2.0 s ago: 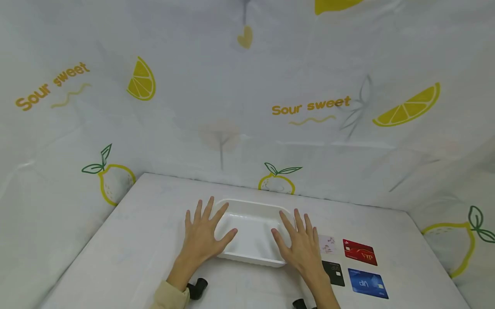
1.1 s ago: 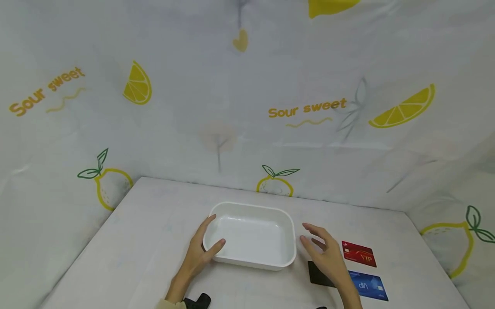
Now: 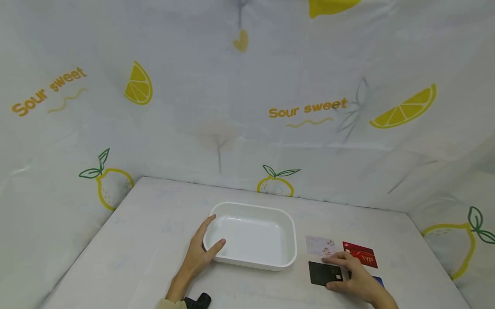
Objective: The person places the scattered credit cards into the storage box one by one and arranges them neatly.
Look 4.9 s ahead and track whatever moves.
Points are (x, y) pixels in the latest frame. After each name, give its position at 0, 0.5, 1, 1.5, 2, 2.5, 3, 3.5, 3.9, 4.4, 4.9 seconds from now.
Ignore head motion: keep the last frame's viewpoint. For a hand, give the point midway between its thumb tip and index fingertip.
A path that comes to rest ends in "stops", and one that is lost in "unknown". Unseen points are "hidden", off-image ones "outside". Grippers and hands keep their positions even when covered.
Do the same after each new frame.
black credit card: (326, 274) (325, 274) (325, 273) (326, 273) (324, 267) (317, 246) (283, 231) (250, 224) (236, 226) (234, 229) (232, 228)
right hand: (329, 272) (330, 275) (328, 276) (329, 274) (328, 267) (319, 248) (286, 232) (253, 226) (239, 227) stops

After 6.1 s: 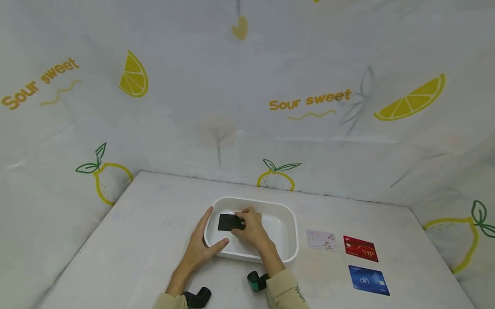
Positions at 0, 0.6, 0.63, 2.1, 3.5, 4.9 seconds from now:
right hand: (239, 223) (240, 221) (240, 220) (305, 218) (331, 242) (329, 242)

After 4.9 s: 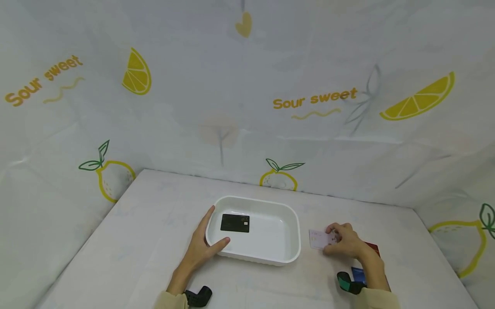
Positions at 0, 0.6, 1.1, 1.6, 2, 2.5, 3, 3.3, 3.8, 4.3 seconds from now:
pale pink floral card: (324, 239) (324, 239) (323, 239) (322, 233) (313, 222) (289, 218) (270, 222) (268, 222) (268, 226) (268, 226)
right hand: (332, 244) (331, 243) (333, 243) (330, 236) (321, 224) (294, 220) (278, 224) (276, 226) stops

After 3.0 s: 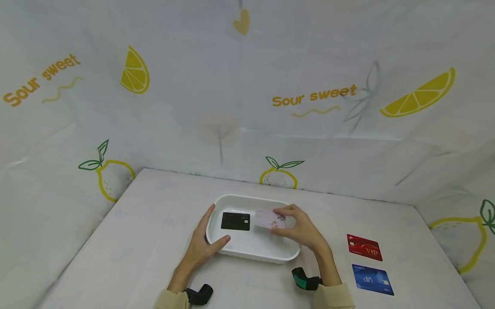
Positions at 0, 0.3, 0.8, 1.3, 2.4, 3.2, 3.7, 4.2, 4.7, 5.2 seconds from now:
right hand: (278, 222) (276, 224) (277, 228) (278, 227) (277, 225) (280, 222) (282, 223) (282, 223) (289, 220) (323, 222)

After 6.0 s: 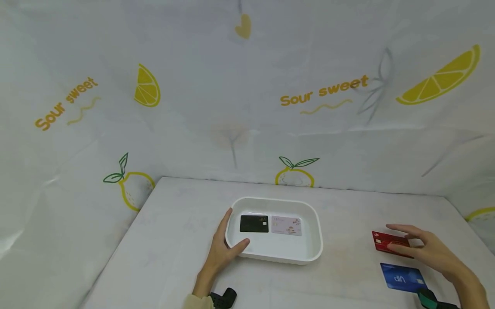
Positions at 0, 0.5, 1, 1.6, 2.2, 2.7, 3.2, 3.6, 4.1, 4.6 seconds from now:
red VIP card: (391, 244) (392, 244) (392, 244) (393, 242) (393, 243) (379, 233) (349, 225) (318, 226) (291, 230) (271, 235)
right hand: (396, 234) (401, 243) (401, 245) (400, 244) (398, 244) (386, 233) (355, 226) (323, 228) (294, 232) (274, 236)

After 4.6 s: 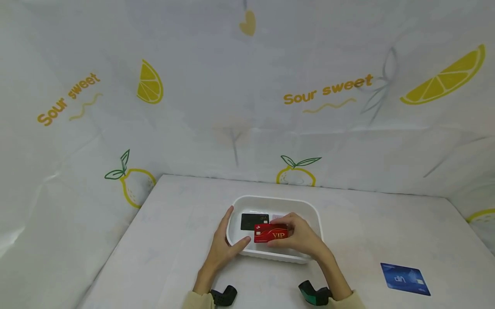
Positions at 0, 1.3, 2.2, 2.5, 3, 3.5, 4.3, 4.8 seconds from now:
red VIP card: (272, 233) (255, 240) stops
right hand: (275, 235) (258, 242) (258, 242) (260, 244) (260, 243) (268, 235) (302, 233) (337, 237)

